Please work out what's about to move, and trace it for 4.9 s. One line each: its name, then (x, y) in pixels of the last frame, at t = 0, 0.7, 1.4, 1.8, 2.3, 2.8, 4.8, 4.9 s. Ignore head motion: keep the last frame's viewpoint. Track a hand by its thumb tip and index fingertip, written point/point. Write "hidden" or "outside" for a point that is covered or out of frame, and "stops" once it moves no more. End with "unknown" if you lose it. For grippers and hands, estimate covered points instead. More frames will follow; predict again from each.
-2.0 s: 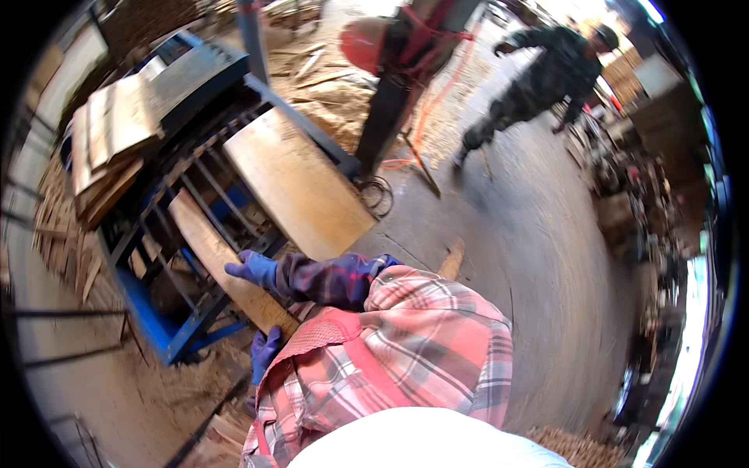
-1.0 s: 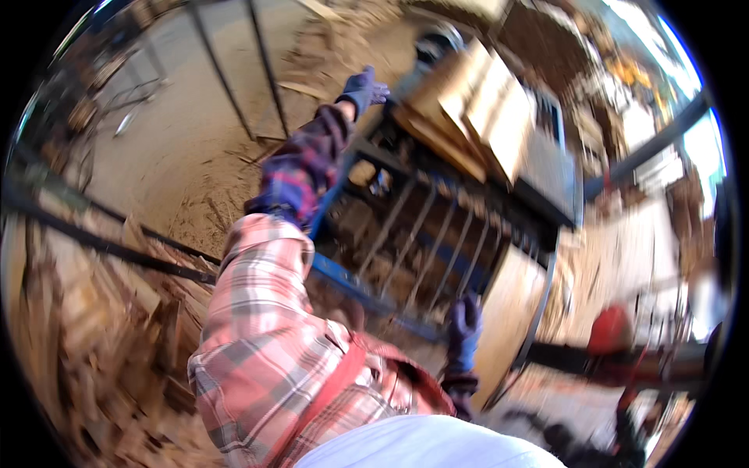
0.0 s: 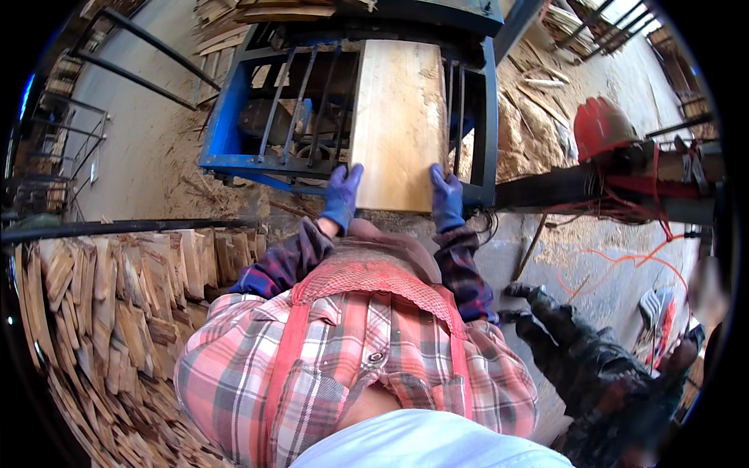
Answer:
wide pale wooden board: (399, 123) (369, 82) (372, 34) hidden hidden hidden hidden hidden
pale board with rough splintered edge: outside outside outside (393, 17) (397, 116) (403, 80) hidden hidden
smooth light wooden board: outside outside outside outside outside outside (351, 107) (343, 108)
left hand: (358, 166)/(357, 168) (325, 117)/(318, 116) (351, 9)/outside (398, 97)/(408, 64) (358, 147)/(350, 139) (374, 113)/(366, 107) (314, 143)/(312, 138) (302, 143)/(301, 139)
right hand: (432, 167)/(431, 168) (371, 158)/(386, 124) (374, 83)/(390, 75) (422, 68)/(409, 67) (406, 160)/(404, 149) (408, 151)/(417, 121) (382, 152)/(377, 150) (376, 148)/(371, 146)

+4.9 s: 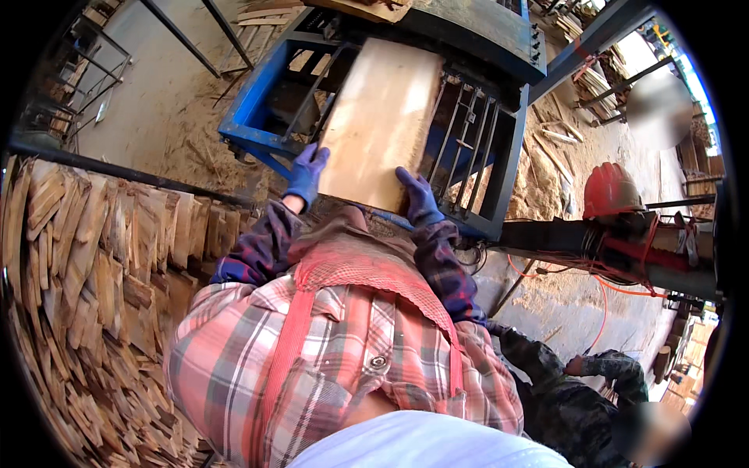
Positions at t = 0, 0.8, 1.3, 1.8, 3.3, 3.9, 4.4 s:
smooth light wooden board: (379, 123) (399, 85) (402, 59) hidden hidden hidden hidden
wooden slab with two bark edges: outside outside outside (416, 2) (445, 127) (455, 97) hidden
left hand: (329, 147)/(328, 142) (355, 95)/(345, 99) outside (397, 30)/(394, 24) (409, 150)/(394, 140) (429, 118)/(423, 103) (352, 10)/(343, 9)
right hand: (401, 170)/(395, 167) (398, 152)/(415, 126) (416, 13)/(417, 18) (427, 64)/(419, 67) (420, 206)/(452, 175) (441, 160)/(463, 133) (426, 42)/(429, 50)

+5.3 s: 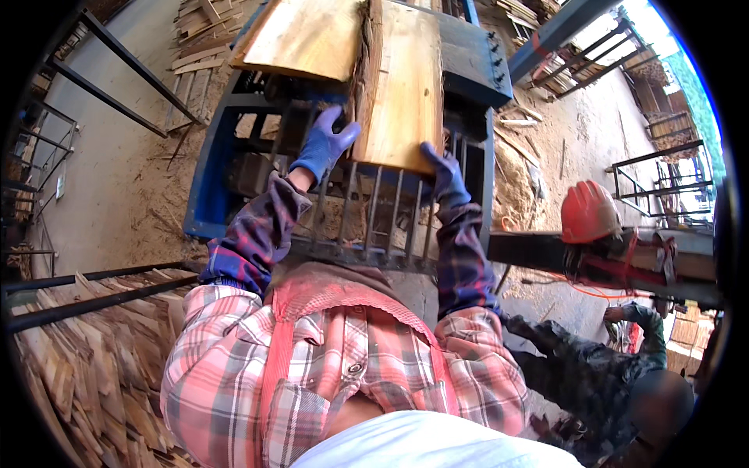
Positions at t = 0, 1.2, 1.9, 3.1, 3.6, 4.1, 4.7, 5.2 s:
yellowish board with bark edge: (398, 84) (306, 143) (315, 110) hidden hidden hidden hidden hidden
broad slab with ragged bark edge: (302, 37) (302, 37) (302, 37) (375, 141) (354, 160) (361, 148) (376, 116) (371, 115)
left hand: (364, 124)/(354, 114) (260, 169)/(255, 157) (280, 121)/(274, 125) (370, 73)/(374, 67) (296, 123)/(315, 114) (325, 161)/(326, 158) (336, 120)/(326, 107) (324, 122)/(322, 118)
right hand: (427, 142)/(421, 142) (309, 230)/(323, 186) (319, 177)/(331, 141) (380, 191)/(372, 196) (460, 210)/(447, 202) (429, 186)/(423, 180) (384, 178)/(415, 145) (368, 181)/(398, 153)

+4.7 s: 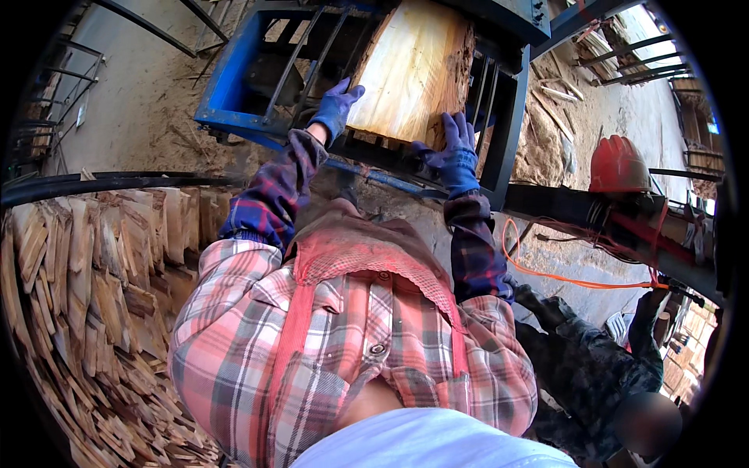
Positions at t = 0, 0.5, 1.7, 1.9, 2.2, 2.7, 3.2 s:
broad slab with ragged bark edge: (413, 73) (406, 79) (427, 56) (446, 51) hidden hidden hidden
wide golden wooden board: outside outside outside outside outside (477, 167) (413, 185)
left hand: (366, 88)/(354, 78) (353, 91)/(351, 87) (340, 13)/(343, 13) outside outside (383, 126)/(367, 114) (339, 154)/(337, 146)
right hand: (416, 146)/(447, 114) (399, 150)/(429, 123) (447, 73)/(449, 75) (429, 98)/(424, 96) (448, 66)/(439, 62) (466, 177)/(453, 169) (419, 196)/(424, 181)

